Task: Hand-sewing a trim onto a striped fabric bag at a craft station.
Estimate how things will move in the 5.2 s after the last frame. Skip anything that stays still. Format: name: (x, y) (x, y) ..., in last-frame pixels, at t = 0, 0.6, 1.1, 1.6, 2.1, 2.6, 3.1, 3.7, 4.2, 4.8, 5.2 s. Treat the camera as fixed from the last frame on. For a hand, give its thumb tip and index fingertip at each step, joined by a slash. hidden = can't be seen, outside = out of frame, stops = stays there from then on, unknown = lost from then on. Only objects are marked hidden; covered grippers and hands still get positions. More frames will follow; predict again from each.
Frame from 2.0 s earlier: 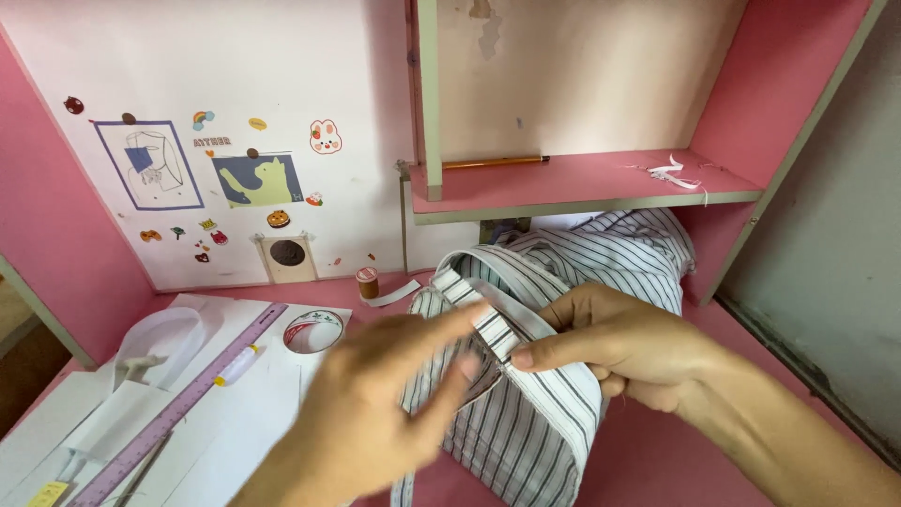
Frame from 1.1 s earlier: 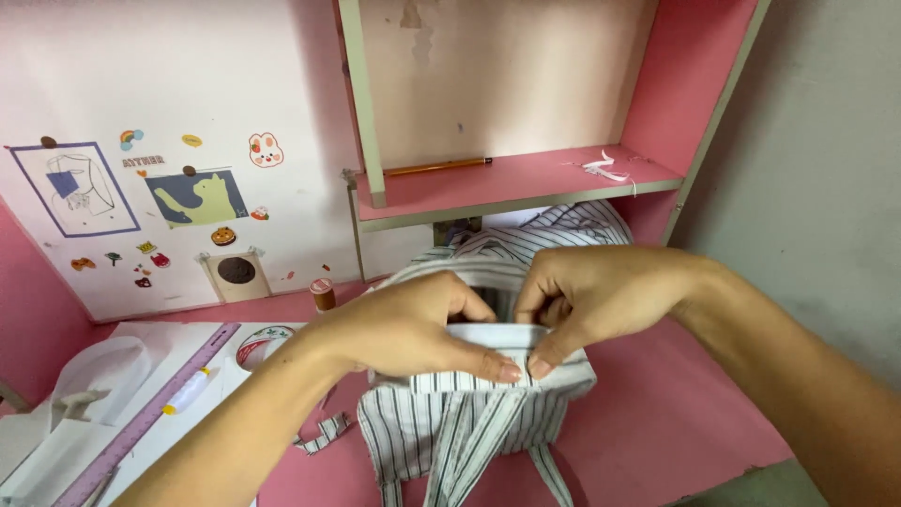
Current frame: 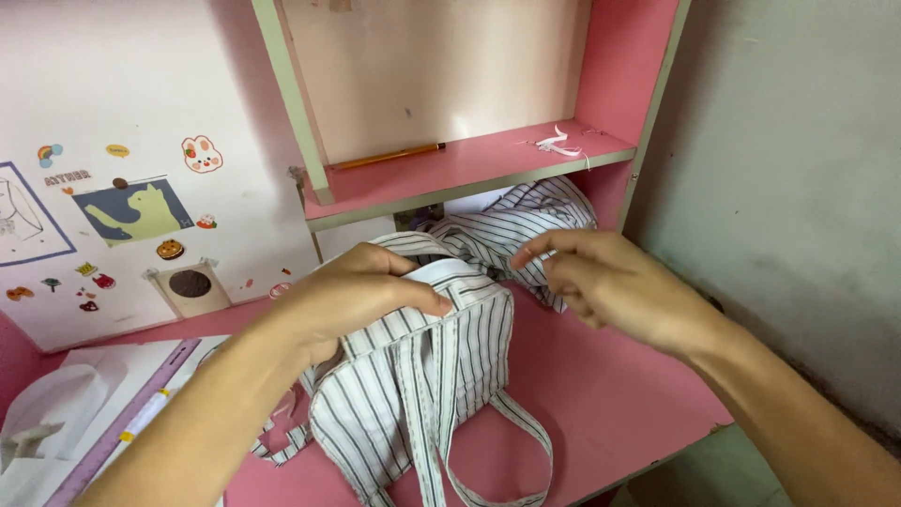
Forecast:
striped fabric trim strip: (401, 324) (416, 334) (433, 322) (478, 284) (496, 271) (481, 270) (487, 264) (485, 256) (516, 271) (514, 277) (518, 284)
sewing needle with thread: hidden (502, 305) (512, 281) (493, 314) (484, 311) (475, 309) (477, 304) (469, 287) (473, 307) (486, 316) (485, 327)
left hand: (447, 304)/(447, 296) (463, 307)/(467, 266) (418, 302)/(480, 298) (472, 300)/(480, 302) (472, 291)/(474, 297) (461, 288)/(456, 300) (460, 289)/(460, 297) (466, 295)/(477, 265) (459, 296)/(459, 246) (467, 311)/(456, 279) (468, 316)/(464, 312)
right hand: (554, 269)/(519, 266) (515, 318)/(499, 298) (535, 287)/(516, 271) (515, 313)/(497, 305) (507, 311)/(493, 300) (496, 309)/(482, 298) (497, 307)/(479, 293) (486, 310)/(480, 282) (498, 316)/(530, 323) (506, 321)/(506, 316) (506, 329)/(502, 327)

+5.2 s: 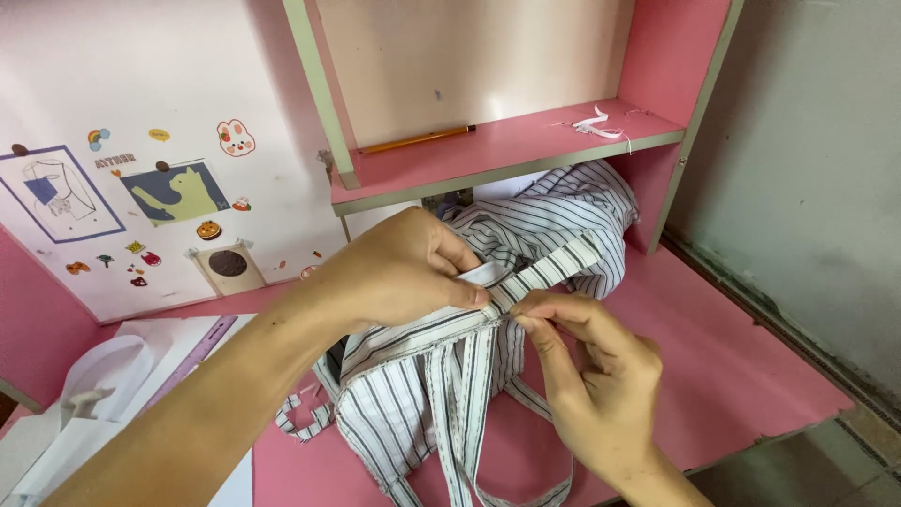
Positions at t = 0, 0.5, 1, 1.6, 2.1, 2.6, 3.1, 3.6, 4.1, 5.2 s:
striped fabric bag: (424, 366) (414, 365) (406, 363) (402, 361) (421, 350) (454, 348) (449, 342) (452, 350) (438, 343) (416, 330)
striped fabric trim strip: (546, 272) (553, 294) (558, 307) (557, 299) (561, 285) (577, 243) (568, 221) (572, 220) hidden (584, 380)
sewing needle with thread: (508, 315) (505, 324) (505, 330) (501, 329) (508, 316) (528, 279) (517, 263) (539, 264) (534, 283) hidden
left hand: (491, 304)/(487, 299) (484, 299)/(477, 318) (492, 299)/(486, 280) (487, 301)/(485, 284) (492, 287)/(492, 269) (513, 272)/(504, 288) (507, 279)/(512, 269) (521, 264)/(523, 270) (520, 270)/(513, 249) (476, 373)/(513, 351)
right hand: (531, 319)/(527, 317) (526, 329)/(523, 324) (526, 335)/(523, 334) (523, 334)/(523, 332) (518, 328)/(529, 320) (541, 286)/(540, 269) (525, 266)/(521, 259) (543, 267)/(555, 268) (542, 284)/(554, 286) (588, 320)/(573, 327)

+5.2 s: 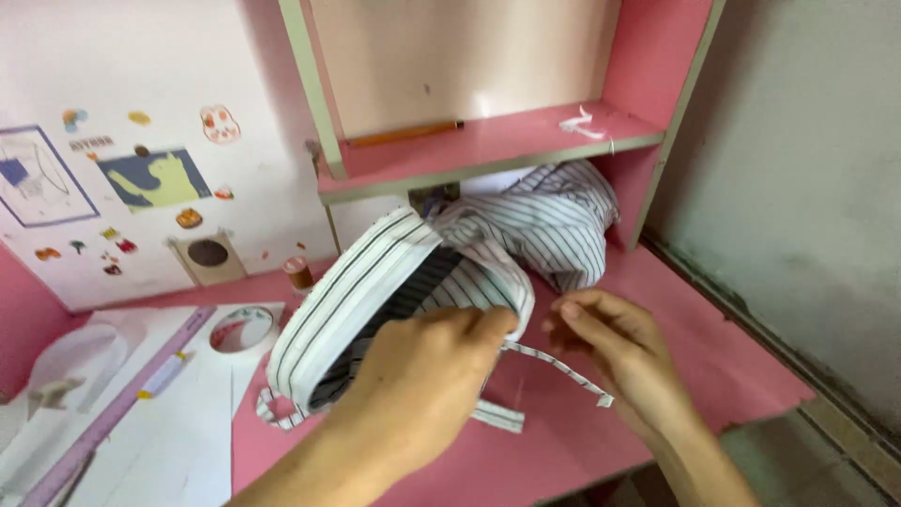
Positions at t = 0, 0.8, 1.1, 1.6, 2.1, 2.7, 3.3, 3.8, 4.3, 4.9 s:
striped fabric bag: (398, 317) (461, 349) (466, 348) (483, 351) (494, 354) (486, 347) (489, 343) (482, 331) (479, 326) (481, 317)
striped fabric trim strip: (560, 366) (551, 462) (534, 434) (582, 430) (611, 433) (606, 428) (602, 397) (590, 392) (588, 381) (589, 382)
sewing needle with thread: hidden hidden hidden (533, 428) (538, 426) (543, 423) (544, 398) hidden hidden hidden
left hand: (457, 360)/(493, 339) (494, 426)/(494, 432) (505, 423)/(503, 418) (520, 415)/(522, 404) (526, 434)/(541, 435) (535, 417)/(535, 413) (537, 398)/(535, 400) (530, 373)/(526, 378) (522, 374)/(531, 366) (519, 344)/(541, 331)
right hand: (566, 310)/(551, 317) (537, 382)/(534, 362) (548, 451)/(532, 453) (542, 436)/(530, 426) (556, 441)/(568, 485) (549, 433)/(533, 434) (548, 405)/(535, 420) (555, 407)/(538, 387) (541, 382)/(536, 386) (537, 390)/(532, 394)

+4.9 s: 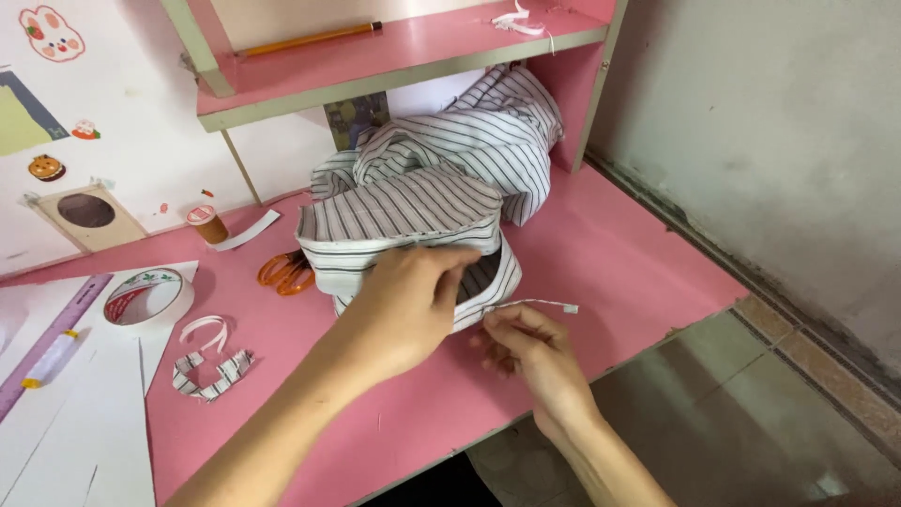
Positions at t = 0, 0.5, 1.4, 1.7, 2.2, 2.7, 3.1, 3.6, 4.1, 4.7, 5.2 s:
striped fabric bag: (405, 242) (408, 251) (382, 240) (384, 249) (378, 257) (378, 257) (383, 267) (367, 280) (393, 285) (386, 279) (382, 277)
striped fabric trim strip: (534, 301) (529, 330) hidden hidden (449, 365) (449, 365) (454, 355) (438, 367) (466, 364) (465, 404) (456, 394)
sewing needle with thread: hidden hidden hidden hidden (443, 298) (464, 243) (525, 186) (541, 178) (470, 187) (462, 202) (452, 248)
left hand: (459, 272)/(484, 255) (423, 334)/(442, 353) (398, 327)/(435, 323) (397, 323)/(405, 326) (413, 283)/(420, 305) (443, 300)/(447, 231) (382, 347)/(417, 328) (369, 353)/(397, 345) (452, 420)/(423, 394) (404, 376)/(431, 369) (408, 374)/(415, 360)
right hand: (486, 320)/(481, 325) (495, 349)/(485, 347) (496, 319)/(474, 323) (494, 339)/(464, 339) (509, 351)/(483, 326) (478, 253)/(458, 244) (531, 203)/(507, 208) (535, 198)/(515, 204) (476, 197)/(456, 207) (465, 205)/(446, 225) (457, 250)/(424, 252)

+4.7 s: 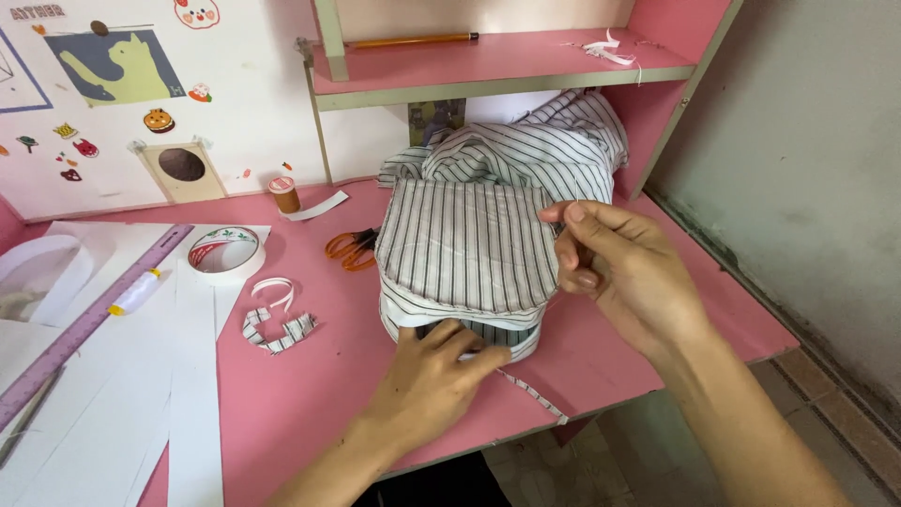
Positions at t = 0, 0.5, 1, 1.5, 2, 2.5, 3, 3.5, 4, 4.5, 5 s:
striped fabric trim strip: (532, 393) (520, 383) (508, 378) (504, 379) (491, 365) (485, 354) (502, 352) (503, 355) (507, 353) (478, 356) (508, 363)
sewing needle with thread: (566, 206) (557, 245) (489, 291) (468, 318) (470, 335) (471, 349) (472, 361) (471, 358) (480, 353) (488, 357) (470, 359)
left hand: (469, 360)/(498, 357) (471, 359)/(478, 348) (457, 354)/(466, 354) (447, 359)/(454, 355) (457, 357)/(458, 348) stops
right hand: (569, 209)/(545, 224) (563, 247)/(529, 245) (489, 291)/(483, 264) (492, 327)/(474, 315) (502, 330)/(472, 314) (495, 378)/(482, 367) (492, 375)/(483, 371) (488, 375)/(481, 369) (497, 369)/(484, 353) (505, 371)/(493, 358) (491, 382)/(480, 366)

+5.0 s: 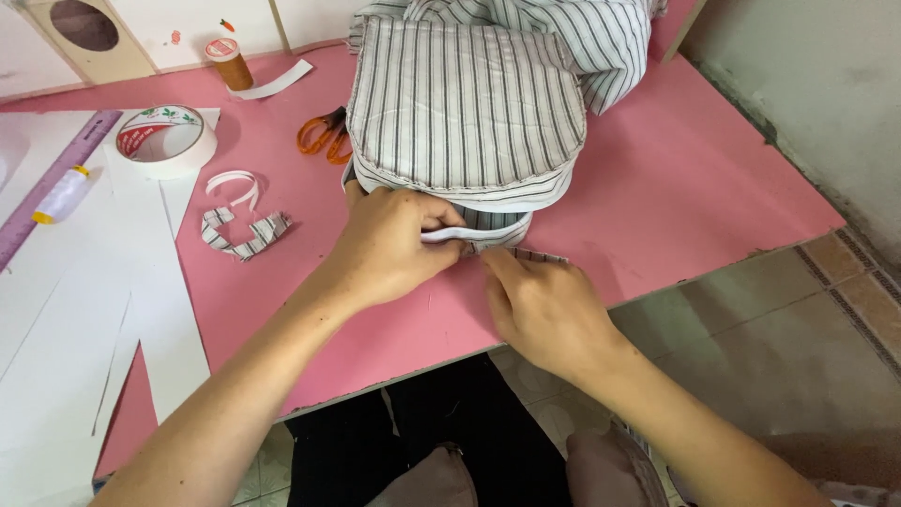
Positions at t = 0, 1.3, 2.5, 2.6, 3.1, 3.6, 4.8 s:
striped fabric bag: (465, 125) (467, 126) (481, 113) (476, 115) (469, 123) (454, 120) (392, 176)
striped fabric trim strip: (525, 255) (526, 247) (592, 204) (592, 211) (593, 194) (576, 208) (495, 280)
sewing needle with thread: (477, 253) hidden hidden hidden (524, 230) (521, 242) (450, 257)
left hand: (455, 249)/(463, 239) (463, 245)/(470, 237) (506, 217)/(515, 216) (500, 219)/(504, 220) (498, 220)/(503, 234) (474, 222)/(483, 226) (437, 296)/(446, 301)
right hand: (503, 278)/(490, 262) (493, 273)/(487, 262) (538, 240)/(525, 240) (525, 235)/(523, 241) (525, 240)/(510, 249) (546, 256)/(534, 263) (464, 260)/(428, 262)

